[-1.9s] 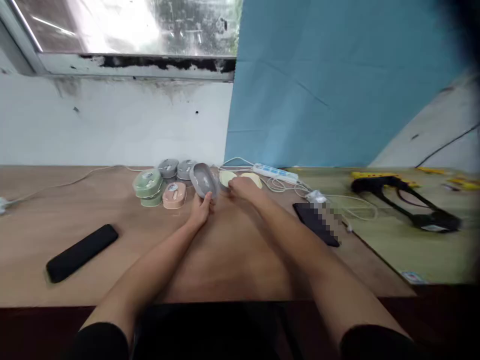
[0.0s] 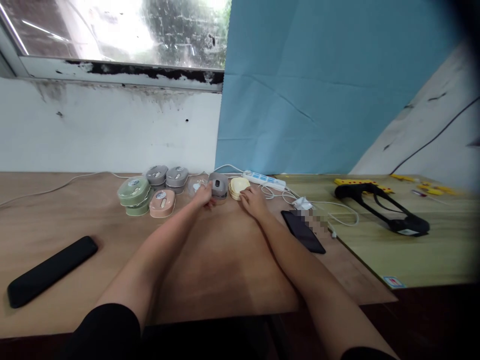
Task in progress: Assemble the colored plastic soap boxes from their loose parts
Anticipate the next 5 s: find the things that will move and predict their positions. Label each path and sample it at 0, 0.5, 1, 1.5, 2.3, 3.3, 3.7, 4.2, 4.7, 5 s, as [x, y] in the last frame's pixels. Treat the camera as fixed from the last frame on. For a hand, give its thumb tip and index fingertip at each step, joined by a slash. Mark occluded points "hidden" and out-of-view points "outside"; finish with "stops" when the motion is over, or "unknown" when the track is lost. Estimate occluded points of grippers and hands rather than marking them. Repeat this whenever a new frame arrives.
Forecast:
left hand: [214, 180]/[214, 188] [215, 182]/[217, 193] [217, 186]/[218, 191] [216, 187]/[218, 193] [220, 195]/[217, 190] stops
right hand: [242, 195]/[240, 193] [226, 197]/[225, 188] [227, 196]/[227, 186] [228, 195]/[225, 189] [227, 196]/[223, 191] [223, 190]/[220, 189] stops

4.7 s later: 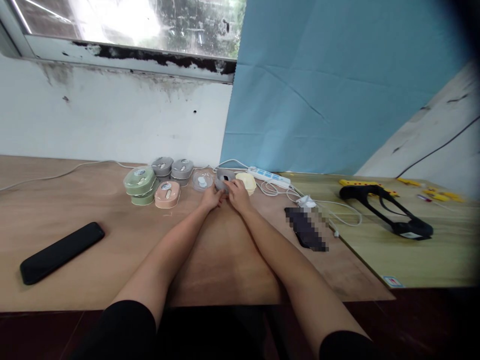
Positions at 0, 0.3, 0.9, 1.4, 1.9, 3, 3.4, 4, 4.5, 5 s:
pink soap box base: [167, 196] [167, 196] [167, 196] [167, 196] [167, 196] [167, 196] [167, 196] [175, 194] [186, 191] [219, 186]
clear soap box lid: [167, 189] [167, 189] [167, 189] [167, 189] [167, 189] [167, 189] [167, 189] [172, 188] [184, 186] [205, 186]
left hand: [225, 190]/[222, 189] [226, 189]/[222, 189] [224, 189]/[221, 189] [225, 190]/[222, 187] [224, 192]/[221, 187] [221, 193]/[216, 183] [199, 201]/[200, 197] [186, 202]/[177, 189] [188, 192]/[180, 183] [198, 197]/[200, 189]
right hand: [230, 188]/[222, 181] [228, 188]/[224, 181] [231, 193]/[237, 183] [232, 192]/[236, 179] [231, 193]/[235, 180] [236, 191]/[238, 183] [230, 194]/[229, 189] [230, 195]/[227, 190] [208, 210]/[209, 194] [214, 194]/[216, 184]

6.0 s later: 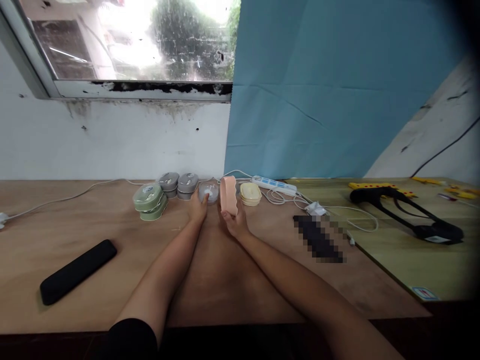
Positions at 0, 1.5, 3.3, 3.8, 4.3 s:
pink soap box base: [228, 197] hidden [210, 192] [237, 182] [231, 186]
cream drain tray: hidden [231, 189] [249, 190] stops
right hand: [222, 211]/[232, 193] [241, 203]/[234, 192] [221, 211]/[215, 203] [239, 197]/[235, 188] [235, 195]/[233, 186]

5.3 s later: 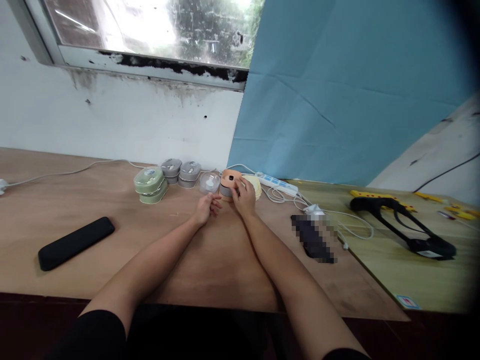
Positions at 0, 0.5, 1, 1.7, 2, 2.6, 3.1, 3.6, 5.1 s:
green soap box base: [149, 182] [149, 182] [149, 182] [150, 179] [151, 180] [185, 181] [221, 197] [215, 198] [218, 205]
clear soap box lid: [149, 175] [149, 175] [149, 175] [149, 174] [150, 173] [183, 174] [216, 190] [208, 188] [215, 180]
left hand: [210, 191]/[221, 199] [210, 191]/[221, 199] [216, 195]/[220, 198] [163, 182]/[147, 175] [158, 181]/[140, 176] [183, 186]/[171, 177] [207, 199]/[209, 194] [203, 191]/[212, 195] [209, 191]/[216, 199]
right hand: [233, 188]/[234, 178] [236, 188]/[232, 181] [234, 190]/[231, 181] [229, 196]/[225, 193] [230, 196]/[226, 194] [222, 200]/[220, 192] [223, 200]/[234, 182] [234, 192]/[230, 183] [232, 191]/[228, 187]

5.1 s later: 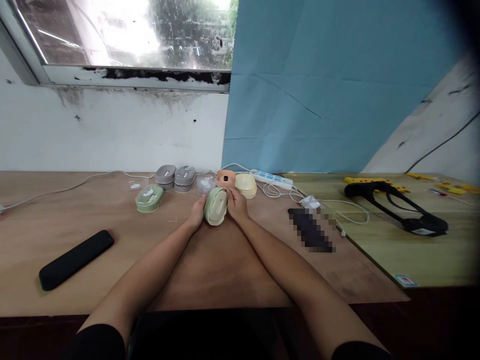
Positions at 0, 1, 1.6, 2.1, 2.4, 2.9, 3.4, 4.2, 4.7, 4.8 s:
green soap box base: [215, 206] [197, 192] [195, 194] [192, 193] [196, 193] [198, 194] [198, 194] [224, 165] [223, 176] [223, 176]
cream drain tray: [217, 207] [201, 190] [200, 189] [234, 169] [256, 167] [245, 175] [244, 179] stops
left hand: [205, 194]/[213, 200] [198, 196]/[206, 195] [199, 195]/[201, 190] [199, 194]/[196, 189] [203, 196]/[201, 192] [204, 197]/[202, 192] [203, 196]/[202, 193] [197, 196]/[203, 190] [203, 196]/[208, 194] [203, 196]/[209, 194]
right hand: [228, 191]/[223, 188] [211, 209]/[206, 196] [213, 207]/[206, 203] [242, 186]/[240, 185] [256, 183]/[256, 183] [248, 185]/[247, 185] [250, 185]/[250, 182] [233, 183]/[228, 176] stops

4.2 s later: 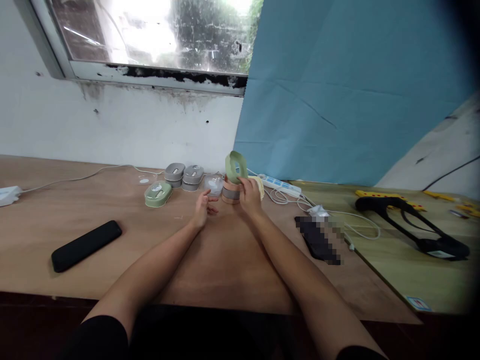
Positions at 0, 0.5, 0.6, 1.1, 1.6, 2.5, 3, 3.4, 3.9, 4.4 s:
green soap box base: [236, 167] [234, 178] [234, 177] [236, 177] stops
green soap box base: [157, 196] [157, 196] [157, 196] [157, 196] [157, 196] [160, 191] [189, 192] [222, 194] [223, 190] [231, 188]
clear soap box lid: [157, 189] [157, 189] [157, 189] [157, 189] [157, 189] [159, 186] [185, 189] [215, 192] [213, 188] [209, 176]
cream drain tray: hidden hidden hidden hidden hidden hidden hidden hidden [228, 188] [238, 185]
left hand: [204, 195]/[210, 190] [211, 196]/[215, 195] [211, 196]/[215, 195] [211, 197]/[216, 195] [211, 197]/[216, 196] [169, 195]/[155, 186] unknown
right hand: [242, 186]/[237, 179] [239, 188]/[236, 178] [240, 188]/[237, 178] [243, 187]/[235, 180] [244, 186]/[236, 180] [224, 205]/[218, 200] [218, 209]/[215, 198] [211, 216]/[224, 190] [215, 210]/[225, 188] [221, 206]/[234, 185]

